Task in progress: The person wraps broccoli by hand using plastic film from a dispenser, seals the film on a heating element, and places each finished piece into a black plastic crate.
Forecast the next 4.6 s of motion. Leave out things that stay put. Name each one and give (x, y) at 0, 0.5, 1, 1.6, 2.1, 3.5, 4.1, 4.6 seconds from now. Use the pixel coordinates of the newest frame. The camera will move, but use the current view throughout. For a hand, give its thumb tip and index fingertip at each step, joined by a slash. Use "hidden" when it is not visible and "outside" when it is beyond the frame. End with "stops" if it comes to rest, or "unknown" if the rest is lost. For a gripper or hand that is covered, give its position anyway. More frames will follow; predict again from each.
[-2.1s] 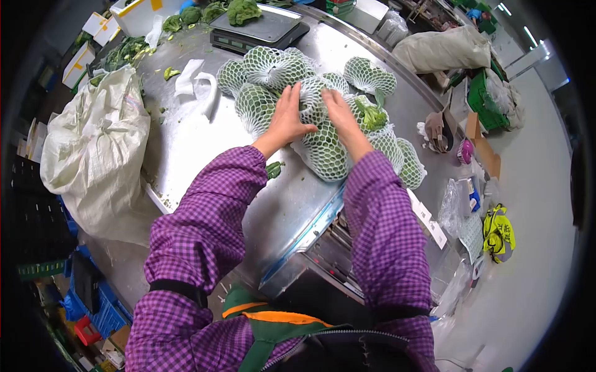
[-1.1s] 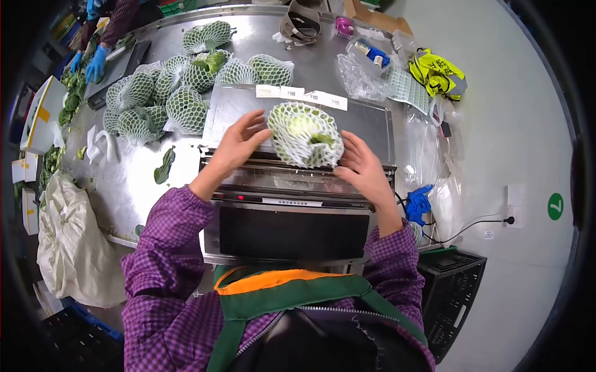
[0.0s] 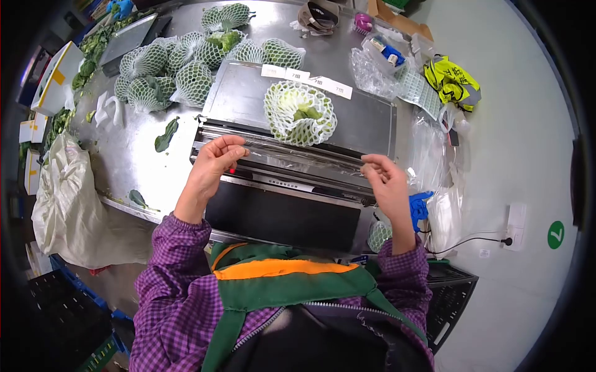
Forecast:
small broccoli in white foam net: (300, 113) (305, 118) (307, 119) (307, 119) (307, 119) (312, 113) (315, 163) (288, 242)
clear plastic film: (303, 160) (298, 165) (302, 166) (287, 174) (300, 163) (312, 122) (345, 175) (314, 235)
left hand: (241, 149)/(242, 143) (280, 134)/(282, 110) (251, 146)/(253, 132) (181, 191)/(191, 182) (259, 145)/(262, 133) (302, 97)/(290, 67) (303, 198)/(310, 113) (274, 224)/(291, 239)
right hand: (369, 167)/(367, 158) (336, 130)/(336, 115) (362, 174)/(356, 169) (366, 171)/(365, 172) (346, 171)/(348, 162) (332, 106)/(333, 89) (331, 150)/(316, 161) (354, 236)/(335, 247)

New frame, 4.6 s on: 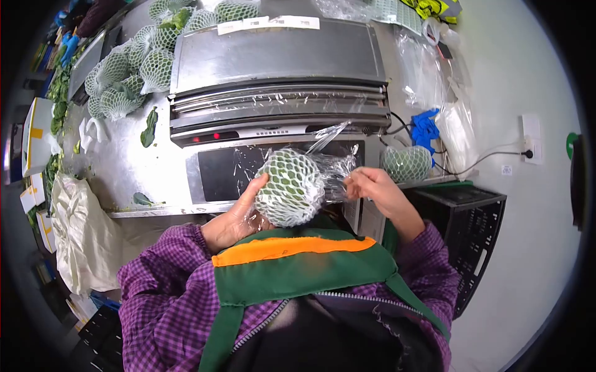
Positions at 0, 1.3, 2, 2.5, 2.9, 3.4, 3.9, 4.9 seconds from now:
small broccoli in white foam net: (290, 188) (334, 247) (335, 249) (402, 164) (412, 109) hidden hidden (413, 107)
oblong broccoli pack in white foam net: (156, 71) (156, 71) (156, 71) (156, 71) (156, 71) (164, 70) (157, 70) (286, 58)
clear plastic film: (317, 172) (309, 232) (332, 248) hidden hidden hidden hidden hidden
left hand: (268, 171)/(293, 184) (292, 213)/(296, 227) (332, 208)/(351, 205) (344, 151)/(354, 151) (278, 151)/(288, 142) (146, 60)/(131, 62) (146, 66)/(135, 67) (265, 49)/(248, 30)
right hand: (362, 164)/(345, 182) (334, 232)/(330, 229) (352, 257)/(351, 250) (415, 197)/(437, 155) (418, 127)/(423, 95) (230, 21)/(228, 7) (161, 74)/(153, 66) (331, 51)/(338, 43)

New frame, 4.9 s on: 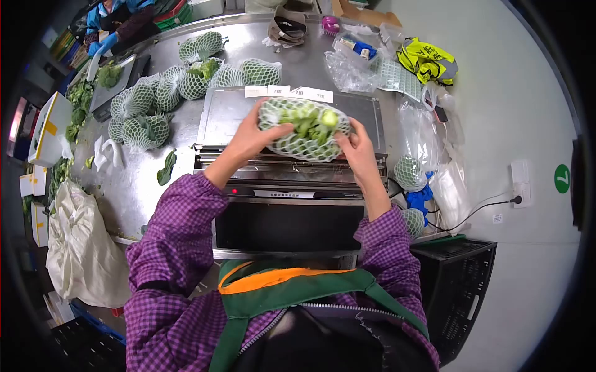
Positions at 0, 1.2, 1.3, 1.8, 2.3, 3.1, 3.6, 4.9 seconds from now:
oblong broccoli pack in white foam net: (304, 129) (297, 118) (297, 118) (292, 133) (299, 251) (286, 259) (292, 279) (343, 287)
clear plastic film: hidden (299, 150) (293, 85) (293, 130) (299, 217) (289, 244) (298, 261) hidden
left hand: (291, 126)/(275, 102) (135, 149)/(154, 152) (174, 47)/(208, 43) (268, 156)/(268, 99) (258, 216)/(279, 238) (215, 256)/(221, 266) (285, 256)/(292, 256) (360, 290)/(364, 282)
right hand: (342, 129)/(348, 120) (461, 154)/(433, 154) (389, 38)/(367, 32) (329, 154)/(325, 108) (332, 221)/(325, 251) (360, 245)/(353, 252) (302, 260)/(297, 257) (372, 297)/(366, 278)

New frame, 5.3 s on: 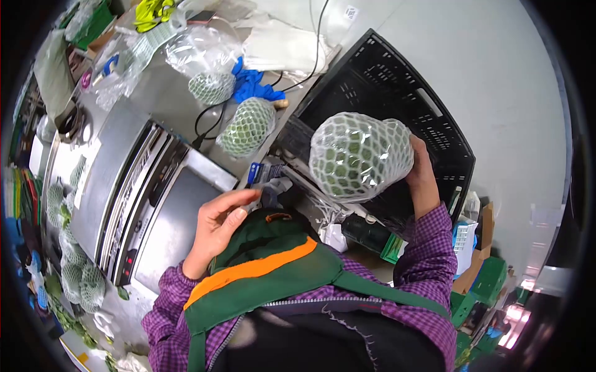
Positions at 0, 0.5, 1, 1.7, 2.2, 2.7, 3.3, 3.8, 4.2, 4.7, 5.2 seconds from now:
oblong broccoli pack in white foam net: (359, 155) (342, 132) hidden hidden hidden hidden hidden hidden hidden hidden hidden
large leafy broccoli pack in white foam net: (90, 286) (90, 286) (90, 286) (94, 290) (58, 265) (80, 195) (89, 189) stops
long-stemmed broccoli leaf: hidden hidden hidden (90, 282) (71, 276) (95, 223) (125, 212) hidden hidden hidden hidden
clear plastic film: hidden hidden hidden hidden hidden hidden hidden hidden hidden (123, 208) (118, 240)
left hand: (246, 212)/(253, 193) (229, 220)/(228, 208) (97, 277)/(95, 271) (84, 301)/(92, 305) (70, 286)/(62, 280) (94, 221)/(79, 206) (126, 210)/(111, 209) (68, 310)/(58, 290) (86, 217)/(81, 214) (111, 241)/(106, 241) (127, 296)/(127, 281)
right hand: (410, 136)/(391, 127) (359, 142)/(350, 145) (254, 43)/(253, 34) (83, 274)/(94, 273) (48, 244)/(45, 228) (96, 163)/(94, 151) (103, 156)/(105, 148) (105, 149)/(111, 137) (101, 153)/(106, 142) (136, 161)/(139, 150) (125, 164)/(123, 168)

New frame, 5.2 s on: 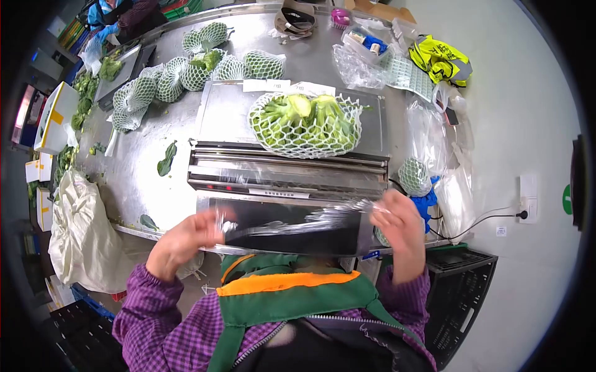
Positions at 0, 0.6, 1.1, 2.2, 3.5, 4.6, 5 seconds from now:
large leafy broccoli pack in white foam net: (305, 125) (305, 125) (305, 125) (303, 173) (278, 269) (278, 287) (289, 294)
clear plastic film: (300, 216) (334, 149) (293, 168) (303, 170) (282, 236) (271, 252) (269, 253)
left hand: (222, 237)/(231, 220) (294, 200)/(252, 124) (187, 181)/(198, 177) (258, 188)/(269, 156) (236, 256)/(244, 257) (282, 276)/(288, 284) (272, 280)/(282, 289)
right hand: (392, 203)/(389, 204) (420, 135)/(416, 143) (445, 190)/(433, 206) (348, 191)/(346, 178) (328, 261)/(321, 264) (305, 262)/(291, 252) (295, 254)/(286, 259)

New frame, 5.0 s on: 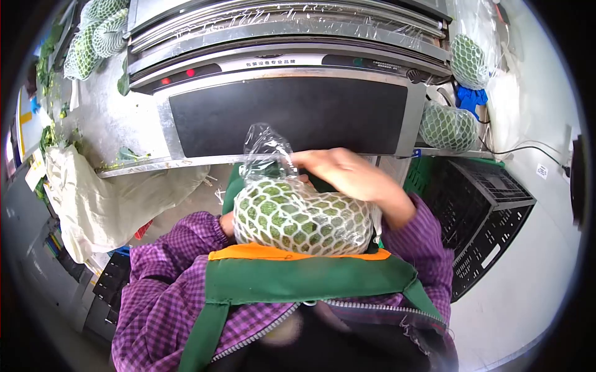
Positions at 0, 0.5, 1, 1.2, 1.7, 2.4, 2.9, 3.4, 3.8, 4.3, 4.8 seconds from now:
large leafy broccoli pack in white foam net: (303, 219) (309, 214) (417, 211) (501, 264) (481, 205) hidden hidden hidden hidden hidden hidden
pale broccoli pack in white foam net: (83, 53) (83, 53) (83, 53) (83, 53) (83, 53) (83, 53) (81, 56) hidden outside outside outside
clear plastic film: (268, 158) hidden hidden hidden hidden hidden hidden hidden hidden (284, 21) hidden
left hand: (279, 195)/(293, 205) (289, 168)/(314, 187) (431, 179)/(427, 133) (518, 297)/(538, 215) (469, 220)/(473, 207) (158, 48)/(175, 28) (80, 73)/(87, 84) (48, 71)/(45, 66) outside (180, 40)/(172, 32) unknown
right hand: (306, 163)/(293, 170) (354, 229)/(338, 188) (428, 251)/(443, 188) (485, 292)/(504, 253) (477, 221)/(480, 222) unknown

